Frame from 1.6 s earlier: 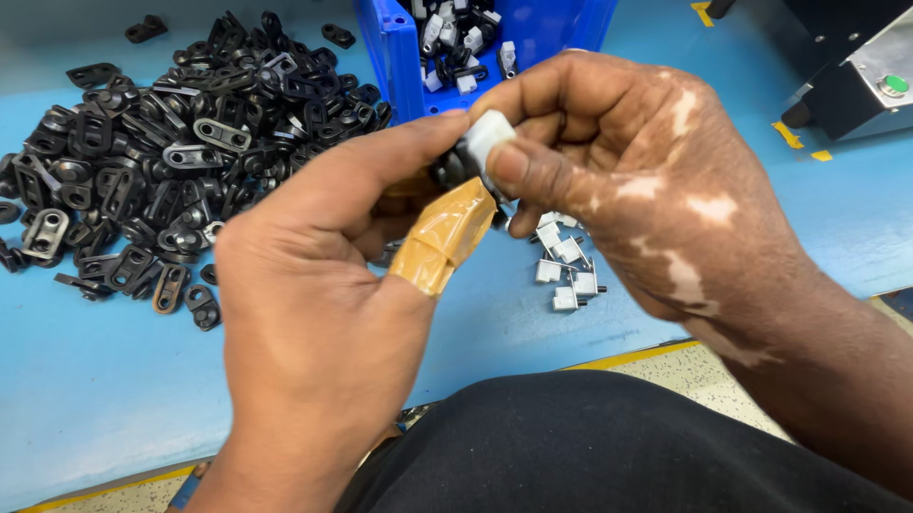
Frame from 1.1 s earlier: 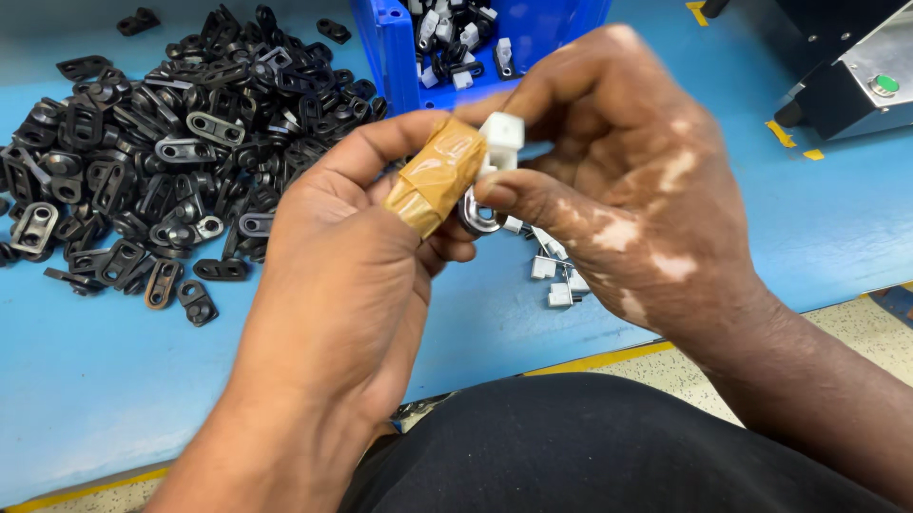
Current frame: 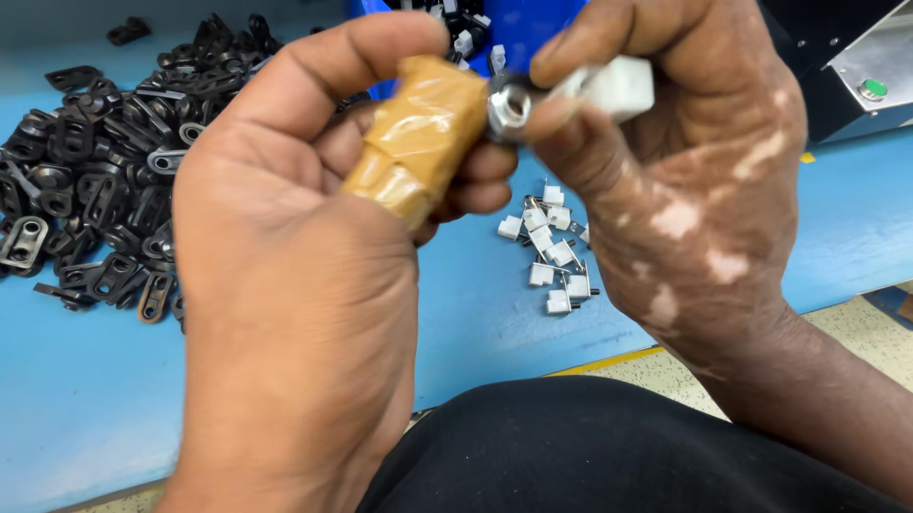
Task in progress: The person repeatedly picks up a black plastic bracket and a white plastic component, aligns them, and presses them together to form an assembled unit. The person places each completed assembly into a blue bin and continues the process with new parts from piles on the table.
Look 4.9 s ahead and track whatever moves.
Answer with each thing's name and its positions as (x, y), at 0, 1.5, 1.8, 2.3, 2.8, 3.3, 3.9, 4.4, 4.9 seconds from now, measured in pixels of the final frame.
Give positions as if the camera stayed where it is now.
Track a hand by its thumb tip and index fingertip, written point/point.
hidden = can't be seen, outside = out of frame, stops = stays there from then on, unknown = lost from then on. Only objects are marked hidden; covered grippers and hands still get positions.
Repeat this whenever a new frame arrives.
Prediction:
black oval plastic bracket: (511, 111) (578, 121) (526, 178) hidden hidden hidden hidden hidden hidden
white plastic component with metal tab: (613, 88) (569, 194) (549, 219) hidden hidden hidden hidden hidden hidden
black oval plastic bracket: hidden hidden hidden hidden (376, 222) (407, 204) (505, 176) (562, 201) (530, 214)
white plastic component with metal tab: (558, 302) (558, 302) (558, 302) (558, 302) (595, 246) hidden hidden (581, 140) (543, 155)
left hand: (452, 116)/(429, 65) (509, 227)/(492, 100) (503, 217)/(485, 116) (353, 333)/(353, 284) (391, 238)/(390, 195) (393, 194)/(418, 169) (468, 176)/(509, 183) (524, 197)/(505, 138) (513, 180)/(513, 100)
right hand: (539, 113)/(572, 93) (498, 278)/(600, 152) (503, 306)/(527, 215) (575, 280)/(589, 237) (579, 279)/(551, 248) (614, 244)/(601, 231) (591, 193)/(590, 134) (562, 169)/(547, 117) (533, 156)/(528, 115)

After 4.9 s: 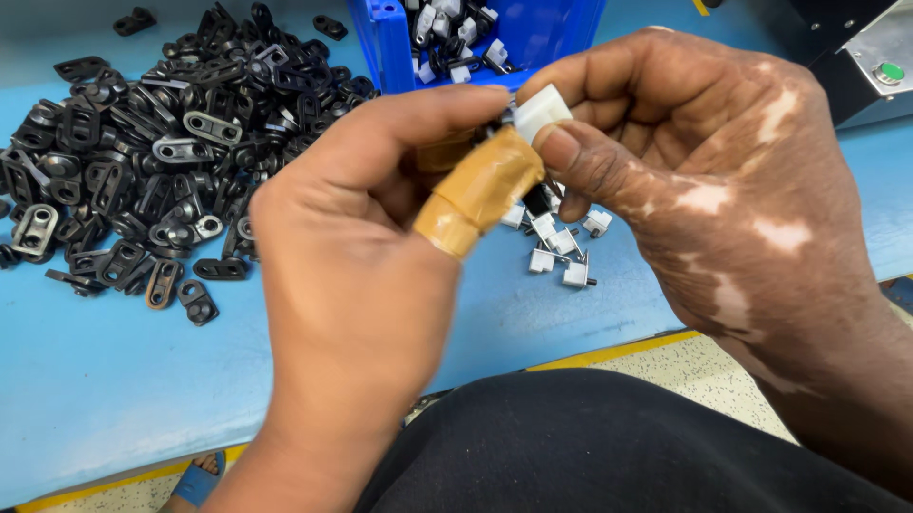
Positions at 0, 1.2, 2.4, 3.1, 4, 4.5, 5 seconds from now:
black oval plastic bracket: (531, 188) (486, 129) (513, 125) (570, 112) (557, 113) (549, 113) (580, 93)
left hand: (514, 153)/(512, 71) (448, 94)/(454, 75) (491, 71)/(495, 30) (514, 87)/(528, 21) (511, 116)/outside (475, 156)/(446, 44) (555, 61)/outside
right hand: (534, 129)/(528, 89) (511, 132)/(520, 44) (547, 113)/(555, 50) (572, 69)/(579, 6) (577, 56)/(586, 3) (591, 89)/outside (568, 60)/outside

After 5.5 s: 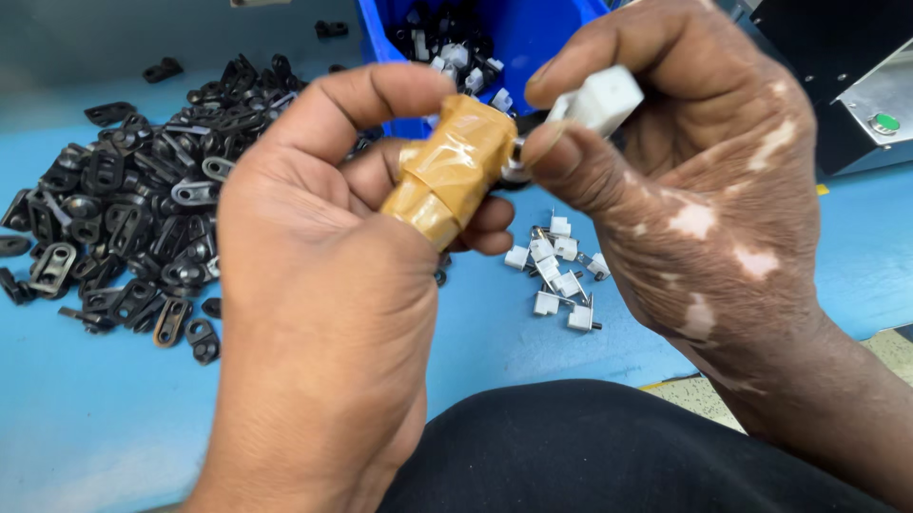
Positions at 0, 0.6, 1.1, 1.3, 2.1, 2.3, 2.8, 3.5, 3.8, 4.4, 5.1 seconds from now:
black oval plastic bracket: (522, 145) (489, 146) (462, 147) (450, 147) (525, 151) (507, 187) hidden hidden hidden hidden hidden
white plastic component with metal tab: (599, 103) (517, 121) (476, 184) (487, 186) (538, 194) (529, 206) hidden hidden hidden hidden hidden
black oval plastic bracket: hidden hidden hidden hidden hidden hidden hidden (332, 316) (422, 259) (476, 236) (462, 135)
white plastic component with metal tab: (516, 256) (516, 256) (516, 256) (516, 256) (516, 256) (516, 256) (516, 256) (514, 231) (473, 242) hidden hidden
left hand: (477, 140)/(453, 88) (426, 101)/(390, 21) (422, 170)/(390, 115) (410, 174)/(390, 80) (458, 197)/(457, 145) (393, 176)/(459, 183) (354, 349)/(349, 302) (354, 331)/(344, 303) (405, 319)/(405, 256) (424, 237)/(451, 198) (457, 194)/(446, 90)
right hand: (546, 146)/(558, 89) (485, 158)/(505, 104) (432, 220)/(483, 141) (451, 244)/(526, 147) (487, 271)/(564, 186) (490, 274)/(540, 176) (533, 212)/(533, 187) (508, 225)/(513, 220) (500, 218)/(500, 221) (509, 196)/(500, 143) (495, 135)/(492, 88)

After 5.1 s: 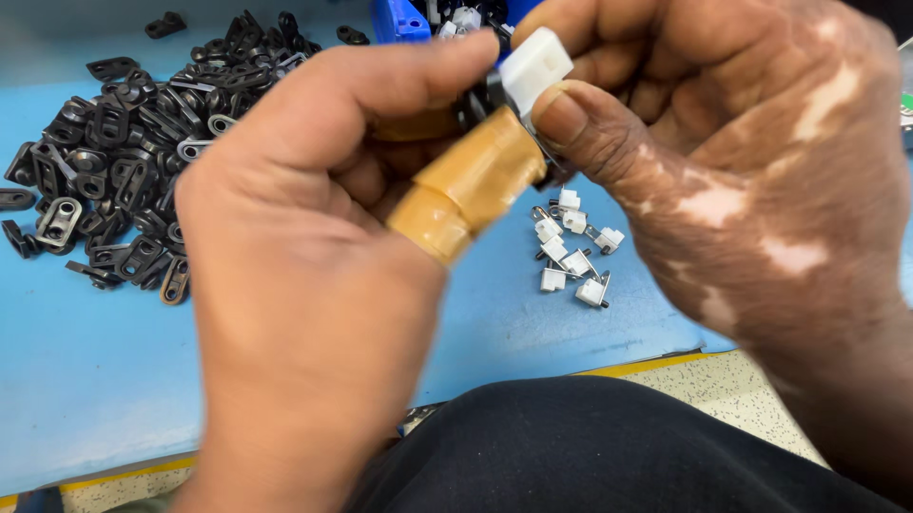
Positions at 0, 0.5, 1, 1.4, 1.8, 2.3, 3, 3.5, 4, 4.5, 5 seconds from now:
black oval plastic bracket: (492, 103) (492, 186) (530, 90) (523, 102) (521, 79) (518, 54) (556, 109) (548, 28) hidden hidden hidden
white plastic component with metal tab: (535, 68) (539, 97) (610, 38) (628, 69) (584, 125) (578, 105) (571, 148) (565, 42) hidden hidden hidden
black oval plastic bracket: hidden hidden hidden hidden hidden hidden hidden hidden (356, 234) (456, 196) (467, 201)
white plastic component with metal tab: (569, 201) (569, 201) (569, 201) (569, 201) (569, 201) (569, 201) (569, 201) (569, 201) (566, 198) (516, 152) (508, 128)
left hand: (483, 167)/(478, 51) outside (480, 100)/(464, 48) (467, 95)/(451, 39) (478, 147)/(445, 89) (484, 50)/outside (491, 108)/outside (372, 236)/(364, 204) (369, 238)/(369, 212) (438, 185)/(451, 171) (420, 179)/(455, 176)
right hand: (530, 102)/(528, 52) (528, 157)/(564, 72) (522, 99)/(578, 23) (570, 140)/(578, 94) (507, 153)/(533, 88) (532, 122)/(563, 67) (518, 228)/(621, 120) (605, 166)/(618, 112) (557, 217)/(564, 195) (511, 148)/(510, 147) (511, 175)/(509, 110)

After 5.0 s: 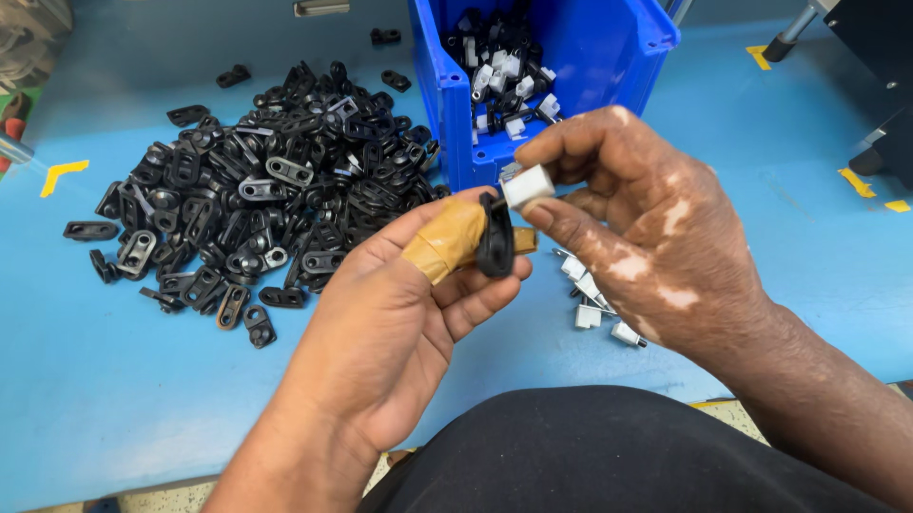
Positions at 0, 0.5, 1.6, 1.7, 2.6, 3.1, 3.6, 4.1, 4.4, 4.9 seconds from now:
black oval plastic bracket: (495, 237) (456, 216) (475, 192) (491, 225) (503, 103) (521, 139) (537, 171) (560, 174) stops
white plastic component with metal tab: (526, 187) (475, 224) (499, 175) (507, 186) hidden (534, 214) (544, 218) (548, 233) (556, 222) (564, 215)
left hand: (453, 218)/(485, 214) (433, 217)/(462, 222) (446, 203)/(429, 134) (482, 184)/(457, 136) (486, 157)/(444, 99) (472, 206)/(465, 152) (512, 190)/(498, 127) (532, 173)/(538, 112) (506, 223)/(503, 185) (494, 244)/(497, 143)
right hand: (534, 214)/(533, 158) (507, 225)/(497, 188) (509, 218)/(548, 133) (508, 216)/(562, 126) (519, 170)/(538, 108) (513, 263)/(558, 189) (507, 278)/(572, 186) (498, 279)/(574, 191) (530, 278)/(598, 178) (528, 275)/(581, 193)

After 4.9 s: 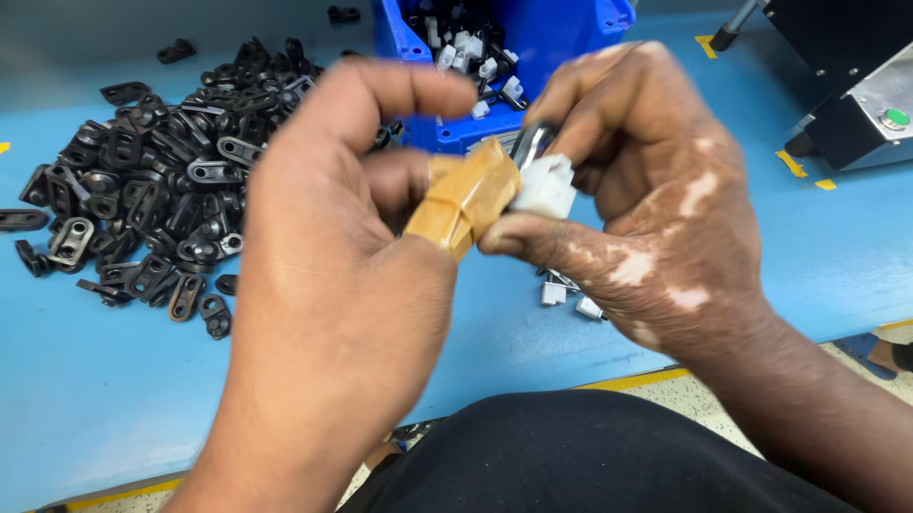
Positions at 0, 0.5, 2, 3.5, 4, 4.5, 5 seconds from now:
black oval plastic bracket: hidden (330, 312) (438, 203) (529, 210) (496, 148) (543, 114) (553, 147)
white plastic component with metal tab: hidden (564, 244) (573, 160) (521, 151) (526, 125) (580, 87) (631, 103)
left hand: (461, 229)/(461, 117) (338, 345)/(338, 301) (397, 190)/(420, 177) (472, 216)/(478, 159) (447, 203)/(464, 105) (513, 139)/(495, 85) (529, 84)/(511, 67)
right hand: (499, 261)/(552, 172) (655, 42)/(662, 30) (570, 171)/(565, 145) (521, 173)/(509, 126) (530, 173)/(536, 91) (551, 151)/(588, 75) (578, 144)/(591, 100)

